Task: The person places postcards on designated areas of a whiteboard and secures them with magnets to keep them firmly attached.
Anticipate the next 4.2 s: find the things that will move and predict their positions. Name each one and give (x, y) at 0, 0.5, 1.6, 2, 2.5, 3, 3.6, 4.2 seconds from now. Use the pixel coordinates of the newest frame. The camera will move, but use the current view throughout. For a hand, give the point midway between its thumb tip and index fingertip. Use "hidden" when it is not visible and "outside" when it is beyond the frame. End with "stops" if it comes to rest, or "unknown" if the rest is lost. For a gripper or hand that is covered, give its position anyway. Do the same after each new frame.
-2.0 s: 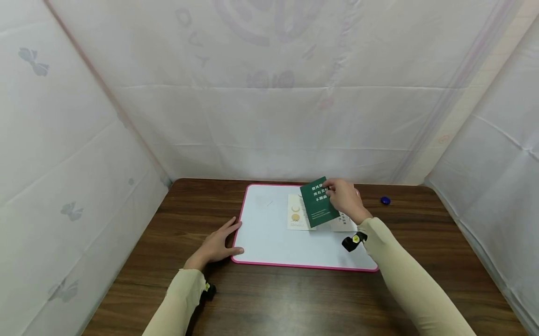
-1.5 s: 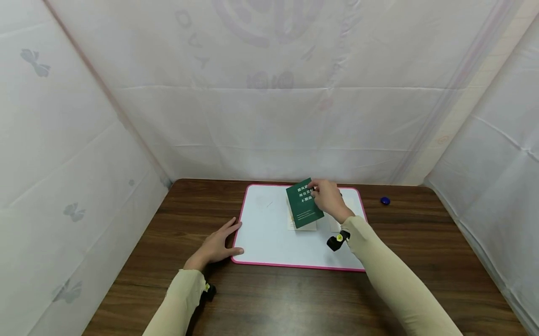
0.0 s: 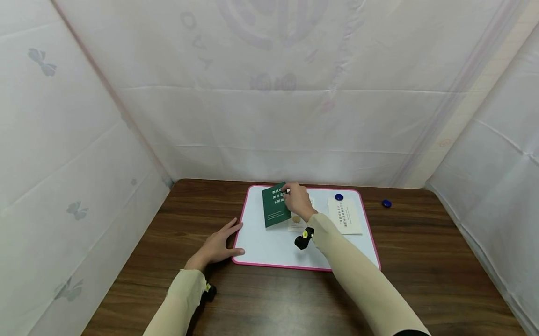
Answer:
green postcard with white text: (276, 204) (273, 206) (267, 209) stops
right hand: (275, 192) (272, 194) (268, 202) (266, 205) stops

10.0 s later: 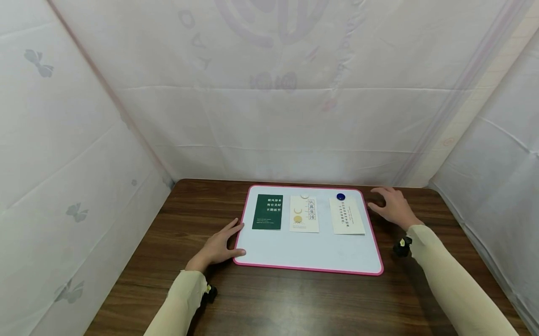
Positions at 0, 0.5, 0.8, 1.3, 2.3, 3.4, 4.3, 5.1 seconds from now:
round blue magnet: hidden (389, 202) (389, 202) (389, 202) (389, 202) (389, 203) (386, 199) (375, 194)
right hand: (365, 198) (372, 198) (376, 199) (381, 200) (385, 203) (385, 204) (381, 201) (370, 195)

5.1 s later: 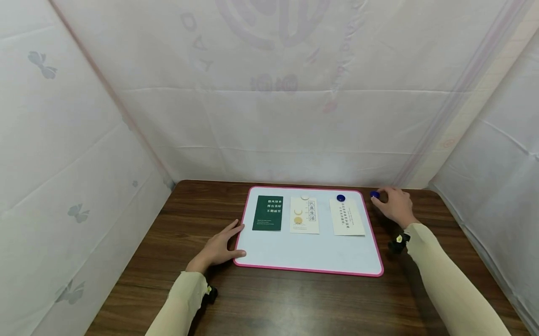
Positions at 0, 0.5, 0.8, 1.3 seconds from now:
round blue magnet: (375, 195) (365, 192) (358, 191) (346, 189)
right hand: (370, 196) (361, 194) (354, 193) (342, 191)

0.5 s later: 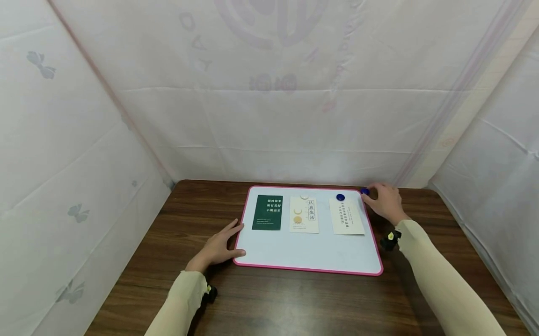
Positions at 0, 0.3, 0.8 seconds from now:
round blue magnet: (365, 191) (358, 190) (345, 189)
right hand: (360, 193) (354, 192) (341, 191)

